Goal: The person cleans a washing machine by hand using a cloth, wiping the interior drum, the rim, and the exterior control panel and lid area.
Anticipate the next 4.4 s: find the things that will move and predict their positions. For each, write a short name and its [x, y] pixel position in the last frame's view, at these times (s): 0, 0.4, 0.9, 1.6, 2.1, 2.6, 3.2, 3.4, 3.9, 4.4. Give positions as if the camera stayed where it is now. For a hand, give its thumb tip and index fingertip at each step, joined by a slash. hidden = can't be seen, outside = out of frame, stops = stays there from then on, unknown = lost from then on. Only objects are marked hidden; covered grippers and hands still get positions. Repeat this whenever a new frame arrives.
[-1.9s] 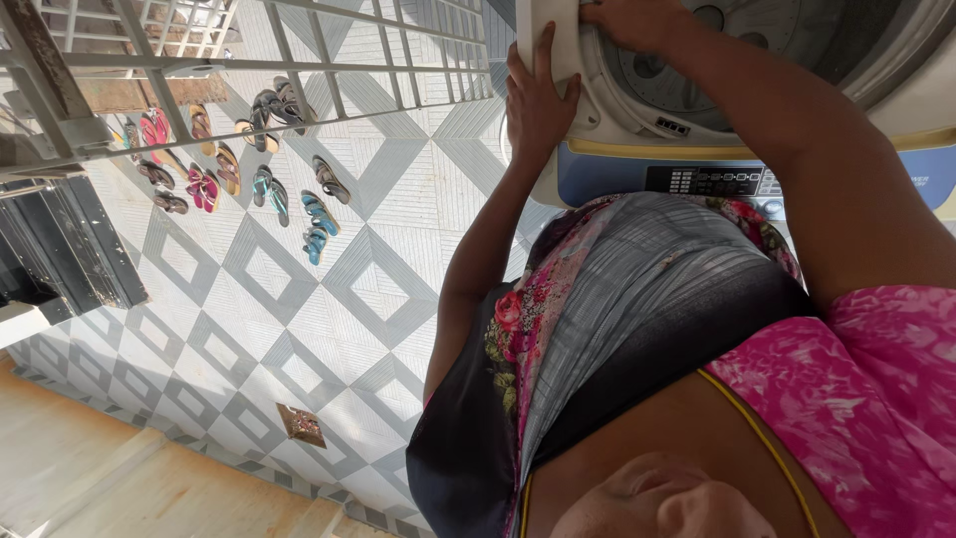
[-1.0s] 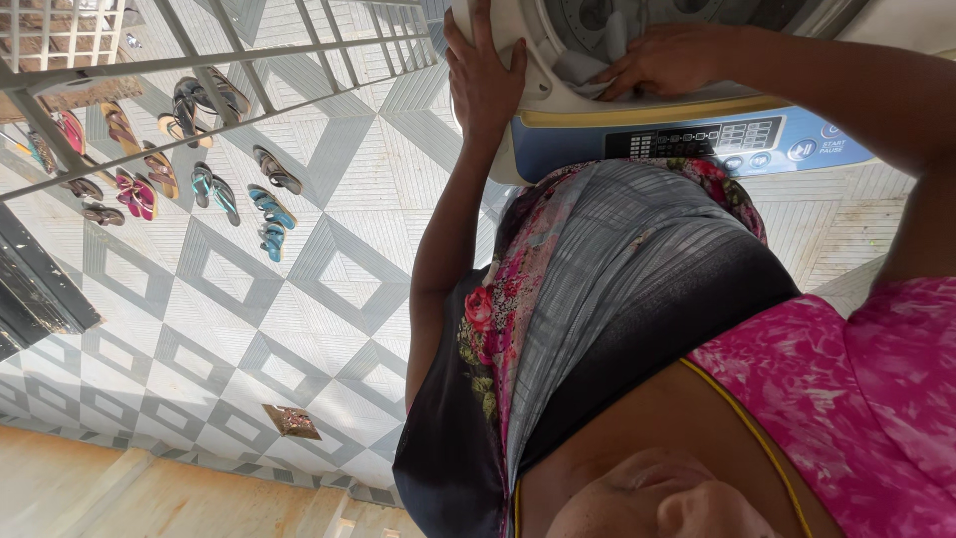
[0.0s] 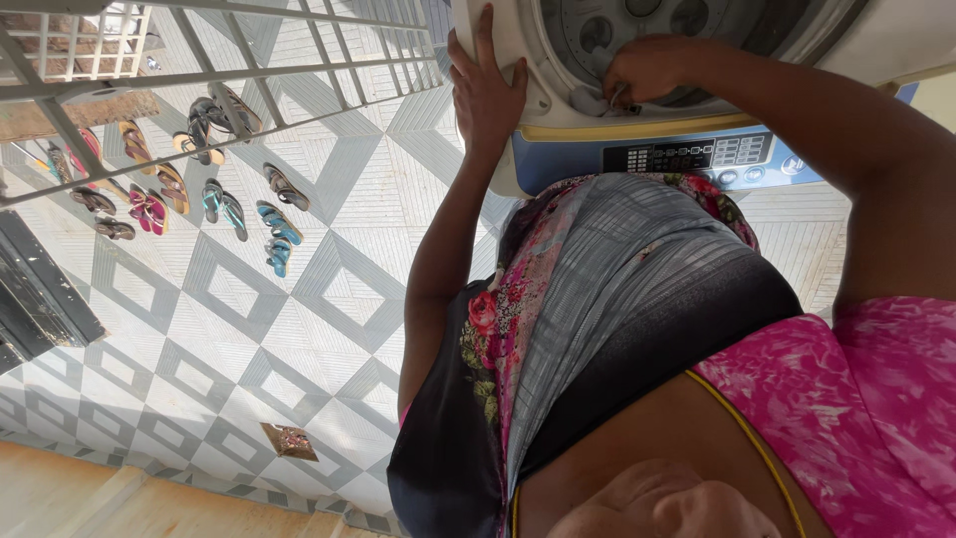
grey cloth: [595, 102] [601, 55] [618, 50] [641, 42] [599, 51] outside outside outside outside outside
left hand: [519, 63]/[482, 11] [517, 18]/outside [520, 14]/outside [522, 7]/outside [519, 11]/outside [526, 17]/outside outside [504, 2]/outside [505, 2]/outside outside
right hand: [621, 107]/[614, 97] [595, 56]/[588, 49] [659, 54]/[648, 53] [652, 59]/[641, 59] [616, 52]/[602, 50] [559, 9]/outside outside outside outside outside

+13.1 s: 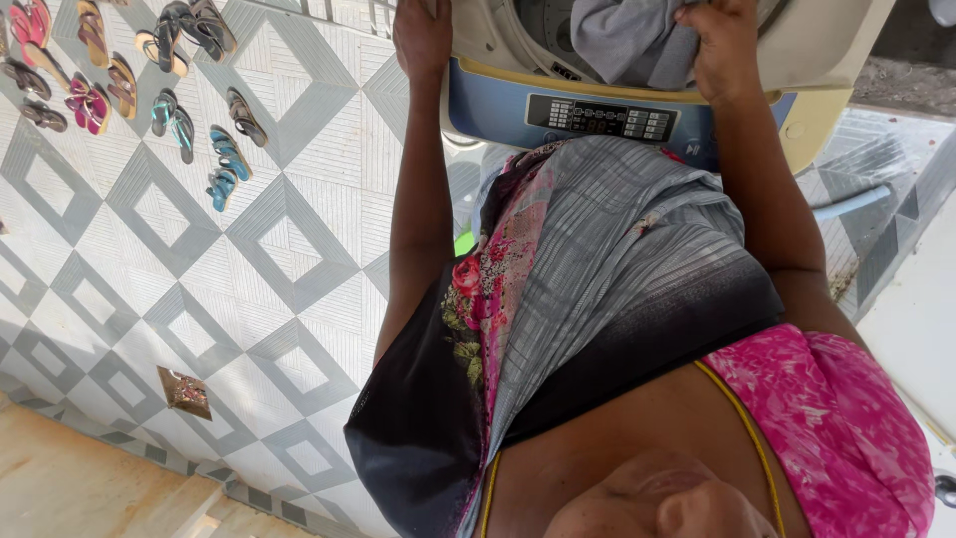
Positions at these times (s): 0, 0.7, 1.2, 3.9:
grey cloth: [633, 39] outside outside outside
left hand: outside outside outside [485, 7]/outside
right hand: [686, 21]/outside outside outside outside

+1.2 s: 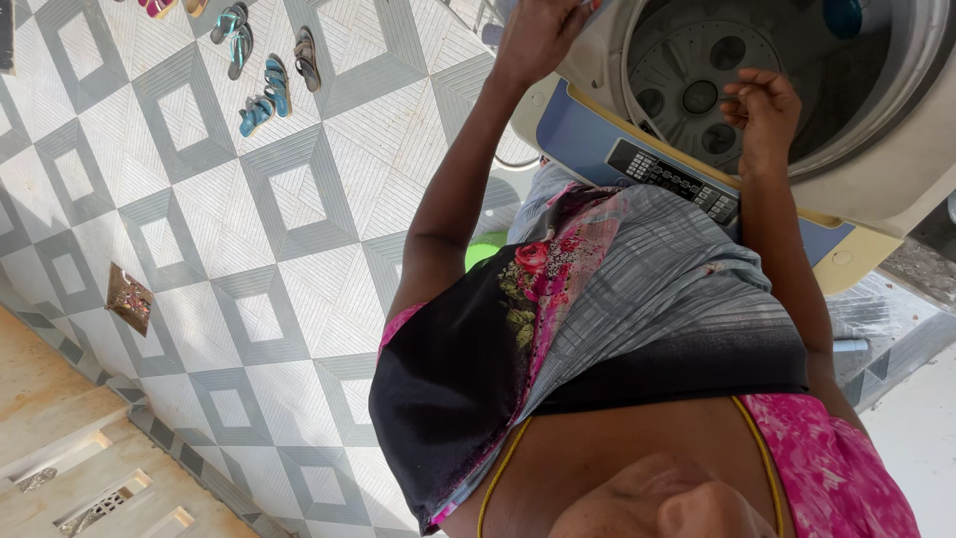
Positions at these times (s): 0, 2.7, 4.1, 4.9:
grey cloth: [592, 6] [600, 54] hidden outside
left hand: [595, 38]/[590, 35] [599, 68]/[633, 53] unknown
right hand: [749, 89]/[744, 78] [708, 94]/[703, 88] [690, 108]/[691, 101] [690, 107]/[693, 100]

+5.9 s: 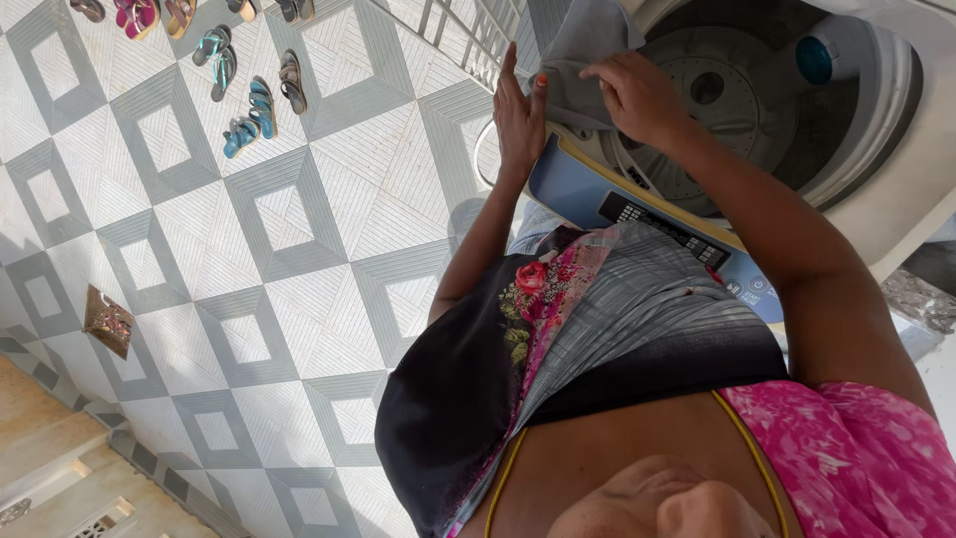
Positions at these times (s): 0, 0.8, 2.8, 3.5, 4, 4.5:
grey cloth: [586, 63] outside hidden [751, 236] [594, 185] [754, 243]
left hand: [546, 80]/[515, 45] [543, 119]/[516, 86] [570, 93]/[559, 73] [553, 106]/[537, 76] [561, 107]/[544, 76] [565, 103]/[546, 66]
right hand: [595, 91]/[586, 81] outside unknown

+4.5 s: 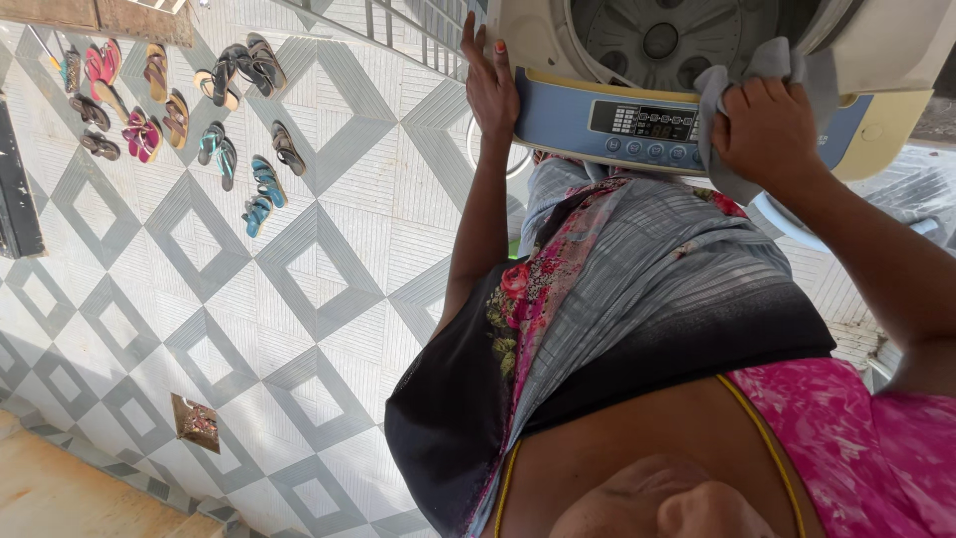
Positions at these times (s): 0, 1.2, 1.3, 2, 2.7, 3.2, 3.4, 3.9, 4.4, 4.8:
grey cloth: [759, 108] [532, 34] [518, 38] outside outside outside outside [574, 111] outside outside
left hand: [497, 45]/[467, 15] [454, 48]/[446, 18] [448, 80]/[435, 47] [523, 67]/[479, 42] [492, 41]/[441, 30] [514, 16]/outside [529, 5]/outside [473, 64]/[437, 40] [460, 92]/[429, 69] [467, 93]/[437, 72]
right hand: [724, 119]/[740, 116] [502, 98]/[482, 52] [503, 94]/[477, 67] outside [478, 35]/[491, 25] outside [528, 18]/outside [588, 125]/[574, 95] [450, 55]/[459, 48] outside

